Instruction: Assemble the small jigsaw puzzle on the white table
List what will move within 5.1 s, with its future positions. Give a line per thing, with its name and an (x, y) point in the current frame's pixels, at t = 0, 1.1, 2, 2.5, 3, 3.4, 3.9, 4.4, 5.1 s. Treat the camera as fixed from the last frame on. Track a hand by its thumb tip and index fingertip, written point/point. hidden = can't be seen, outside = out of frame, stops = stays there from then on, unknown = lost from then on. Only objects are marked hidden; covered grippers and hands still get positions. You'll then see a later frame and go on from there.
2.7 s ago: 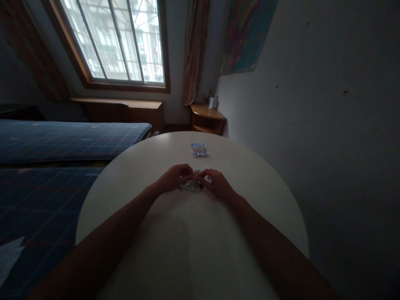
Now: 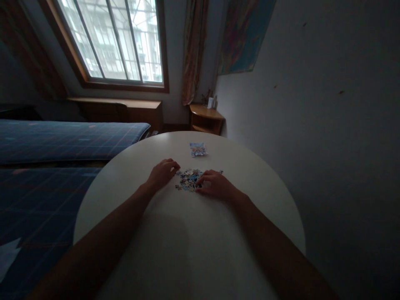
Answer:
left hand: (177, 169)/(179, 170) (188, 185)/(186, 182) (184, 175)/(186, 174) (186, 176)/(189, 176) (184, 173)/(186, 171) (181, 171)/(185, 172) (186, 176)/(187, 175) stops
right hand: (198, 190)/(197, 186) (207, 183)/(207, 184) (202, 183)/(198, 181) (202, 184)/(200, 183) (202, 182)/(200, 179) (202, 184)/(200, 182) (202, 184)/(200, 180) (202, 183)/(200, 177) (214, 179)/(212, 178)

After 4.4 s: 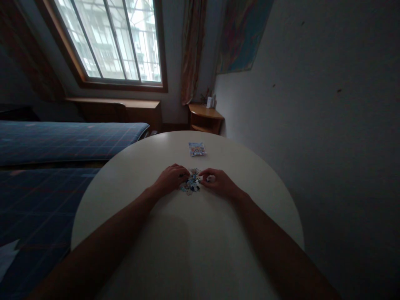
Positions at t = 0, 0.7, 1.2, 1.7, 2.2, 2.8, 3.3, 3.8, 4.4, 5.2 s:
right hand: (201, 182)/(199, 177) (214, 178)/(212, 177) (201, 182)/(199, 179) (202, 187)/(200, 185) (199, 182)/(198, 179) (201, 178)/(202, 179) (201, 178)/(198, 172) (202, 179)/(200, 178) stops

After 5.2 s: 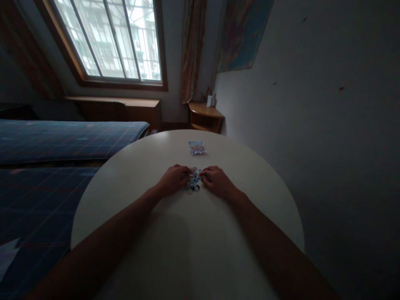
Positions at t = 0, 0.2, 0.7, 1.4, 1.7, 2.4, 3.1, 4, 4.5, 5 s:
left hand: (188, 176)/(192, 174) (186, 177)/(191, 175) (189, 188)/(188, 185) (189, 193)/(189, 189) (189, 193)/(189, 192) (183, 179)/(182, 179) (187, 193)/(187, 188) (188, 203)/(188, 196) (189, 199)/(189, 198) (189, 192)/(181, 189)
right hand: (203, 179)/(199, 176) (202, 180)/(199, 176) (203, 176)/(203, 177) (197, 190)/(195, 185) (198, 189)/(197, 187) stops

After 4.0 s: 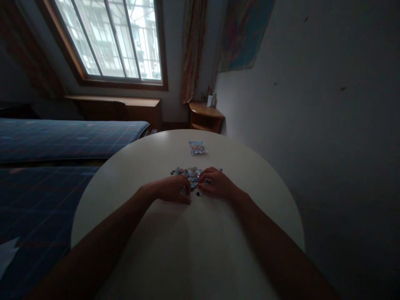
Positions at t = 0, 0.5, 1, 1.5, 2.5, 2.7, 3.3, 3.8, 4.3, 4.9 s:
pile of small jigsaw pieces: (193, 178) (192, 178) (191, 181) (189, 182) (191, 182) (191, 183) (192, 185) (196, 188) (195, 188) (194, 185)
left hand: (188, 203)/(188, 196) (190, 198)/(189, 197) (189, 192)/(181, 189) (185, 172)/(180, 173) (189, 172)/(190, 172) (188, 172)/(190, 172) (187, 173)/(191, 173) (193, 179)/(194, 178) (191, 178)/(192, 178) (193, 192)/(192, 185)

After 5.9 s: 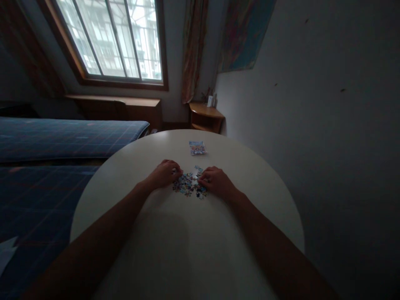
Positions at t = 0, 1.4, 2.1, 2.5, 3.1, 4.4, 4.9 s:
pile of small jigsaw pieces: (190, 184) (196, 185) (201, 183) (201, 183) (190, 182) (193, 177) (194, 172)
left hand: (183, 175)/(181, 174) (192, 189)/(192, 184) (191, 190)/(190, 189) (193, 191)/(194, 189) (175, 165)/(176, 165) (194, 169)/(191, 160) (190, 165)/(192, 157)
right hand: (200, 182)/(201, 182) (199, 179)/(199, 178) (225, 175)/(225, 175) (218, 175)/(217, 170) (198, 191)/(200, 170) (186, 189)/(192, 166) (188, 181)/(195, 160)

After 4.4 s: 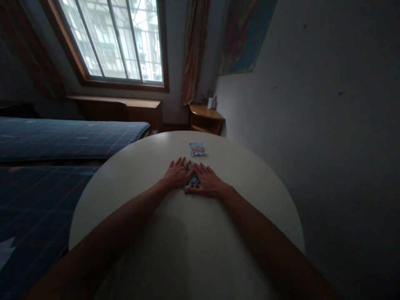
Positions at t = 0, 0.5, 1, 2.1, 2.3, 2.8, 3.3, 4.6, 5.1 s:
pile of small jigsaw pieces: (193, 178) (193, 173) (193, 174) (195, 174) (194, 174) (192, 172) (192, 172) (193, 164) (193, 162)
left hand: (194, 170)/(191, 161) (190, 166)/(192, 159) (190, 163)/(193, 166) (180, 165)/(177, 157) (188, 174)/(184, 157) (189, 176)/(186, 160) (192, 179)/(186, 160) (196, 168)/(196, 154) (196, 163)/(196, 151)
right hand: (186, 190)/(192, 167) (188, 182)/(194, 161) (195, 171)/(196, 161) (213, 166)/(213, 166) (200, 173)/(207, 163) (191, 183)/(198, 165) (192, 190)/(195, 165) (189, 172)/(195, 153) (189, 168)/(195, 150)

